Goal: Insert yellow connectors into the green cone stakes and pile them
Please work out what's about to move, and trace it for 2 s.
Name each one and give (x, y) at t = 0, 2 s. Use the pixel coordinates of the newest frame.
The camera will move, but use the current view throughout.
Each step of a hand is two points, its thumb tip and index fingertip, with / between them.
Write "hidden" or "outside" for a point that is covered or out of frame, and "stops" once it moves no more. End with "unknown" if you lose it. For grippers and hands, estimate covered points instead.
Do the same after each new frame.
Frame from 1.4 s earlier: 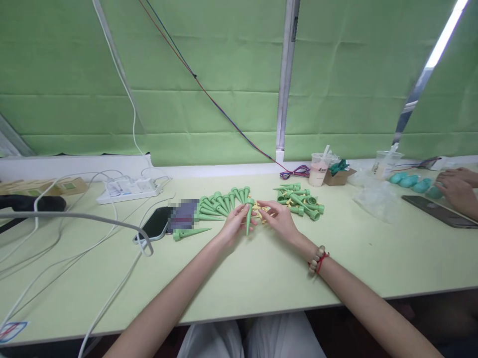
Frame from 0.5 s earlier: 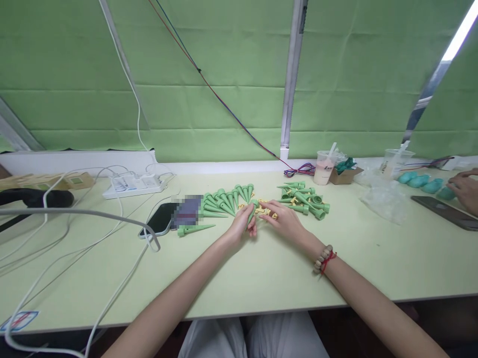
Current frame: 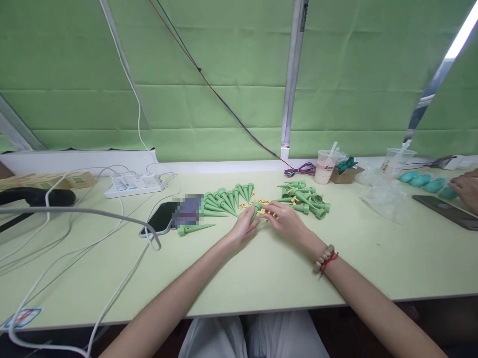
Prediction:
right hand: (264, 215)/(260, 210) (263, 213)/(262, 221)

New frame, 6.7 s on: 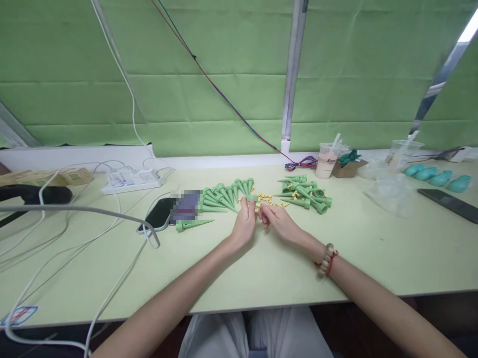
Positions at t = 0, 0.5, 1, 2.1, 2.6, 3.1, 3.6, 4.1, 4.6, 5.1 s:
right hand: (261, 203)/(262, 220) (256, 207)/(256, 209) (262, 208)/(262, 211) (257, 207)/(260, 201) (261, 208)/(262, 206) (260, 207)/(262, 203) (261, 209)/(261, 199) (263, 206)/(262, 205) (259, 206)/(260, 215) (259, 204)/(260, 213)

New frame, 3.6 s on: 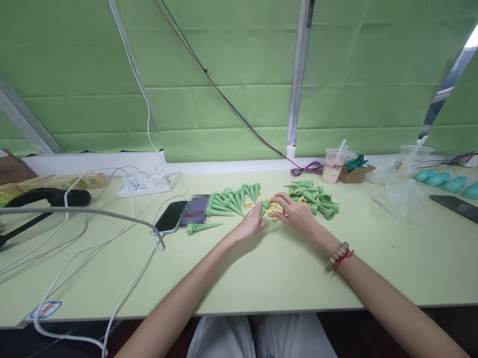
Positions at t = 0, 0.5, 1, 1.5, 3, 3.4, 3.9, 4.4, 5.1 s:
green cone stake: (264, 210) (263, 210) (261, 208) (260, 208) (257, 216) (255, 219) (254, 214) (254, 213) (255, 209)
small yellow connector: hidden hidden hidden hidden hidden hidden (279, 202) (270, 206) (266, 207)
left hand: (264, 200)/(269, 214) (262, 201)/(265, 213) (263, 204)/(265, 201) (263, 204)/(262, 198) (259, 203)/(259, 218) (261, 202)/(264, 213) (254, 200)/(260, 210) (252, 198)/(260, 201) (256, 200)/(261, 201)
right hand: (269, 213)/(268, 203) (271, 210)/(269, 209) (267, 209)/(268, 219) (267, 207)/(268, 217) (279, 215)/(273, 212) (276, 204)/(271, 199) (276, 198)/(275, 204) (270, 210)/(269, 205) (268, 207)/(266, 211)

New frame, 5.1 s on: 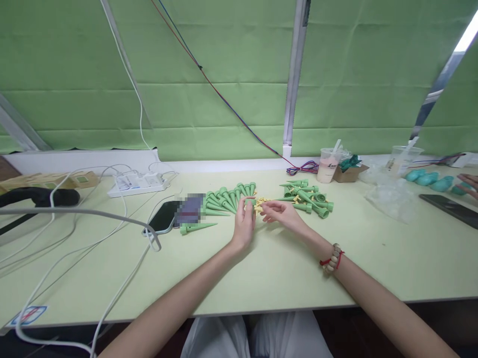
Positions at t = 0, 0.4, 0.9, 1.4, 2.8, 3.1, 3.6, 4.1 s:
left hand: (251, 200)/(257, 201) (250, 200)/(257, 201) (254, 201)/(258, 201) (252, 199)/(257, 201) (257, 201)/(260, 203) (254, 199)/(258, 203) (261, 207)/(261, 202) (264, 216)/(262, 202)
right hand: (263, 207)/(261, 211) (261, 211)/(262, 213) (264, 205)/(263, 222) (262, 207)/(261, 217) (262, 208)/(263, 221) (262, 212)/(261, 215) (264, 209)/(268, 224) (264, 210)/(271, 223)

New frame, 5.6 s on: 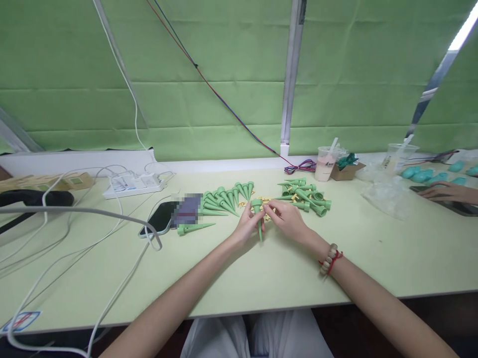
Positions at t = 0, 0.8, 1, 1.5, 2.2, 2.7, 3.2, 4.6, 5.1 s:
green cone stake: (258, 217) (256, 212) (258, 213) (256, 207) (256, 206) (267, 201) (303, 184) hidden hidden
green cone stake: (193, 228) (193, 228) (193, 228) (193, 228) (193, 228) (193, 228) (193, 228) (261, 215) (263, 202)
small yellow connector: (263, 207) (262, 207) (263, 206) (264, 207) (263, 206) (270, 199) (310, 182) hidden hidden
left hand: (268, 209)/(265, 205) (269, 209)/(267, 208) (268, 209)/(267, 209) (269, 210)/(263, 211) (266, 209)/(262, 211) (271, 215)/(267, 209) (242, 216)/(232, 206) (256, 220)/(262, 209) (261, 209)/(257, 198)
right hand: (265, 207)/(267, 217) (263, 208)/(260, 210) (265, 207)/(263, 208) (263, 207)/(267, 211) (263, 206)/(264, 208) (268, 199)/(275, 203) (305, 181)/(310, 183) (293, 195)/(288, 192) (283, 203)/(277, 201)

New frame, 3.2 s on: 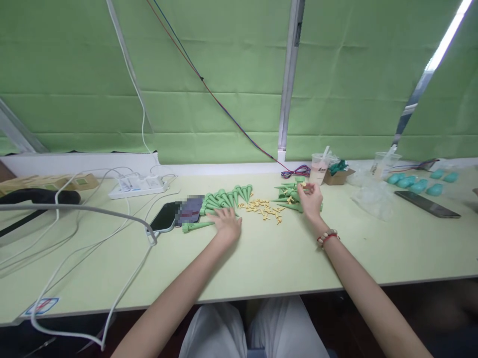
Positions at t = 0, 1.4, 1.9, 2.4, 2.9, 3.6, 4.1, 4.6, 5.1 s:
green cone stake: (198, 226) (259, 214) (260, 201) (256, 211) (237, 207) (249, 213) (245, 217) (247, 219) (241, 214)
left hand: (241, 216)/(232, 207) (254, 220)/(259, 210) (259, 209)/(255, 199) (250, 197)/(245, 198) (236, 193)/(235, 200) (245, 203)/(252, 207) (245, 206)/(250, 209) (247, 208)/(250, 210) (241, 202)/(244, 207)
right hand: (299, 184)/(304, 186) (288, 197)/(284, 194) (279, 204)/(274, 203) (272, 209)/(268, 208) (281, 251)/(266, 239) (270, 213)/(264, 208) (262, 213)/(261, 210) (261, 212)/(256, 212) (270, 198)/(271, 199)

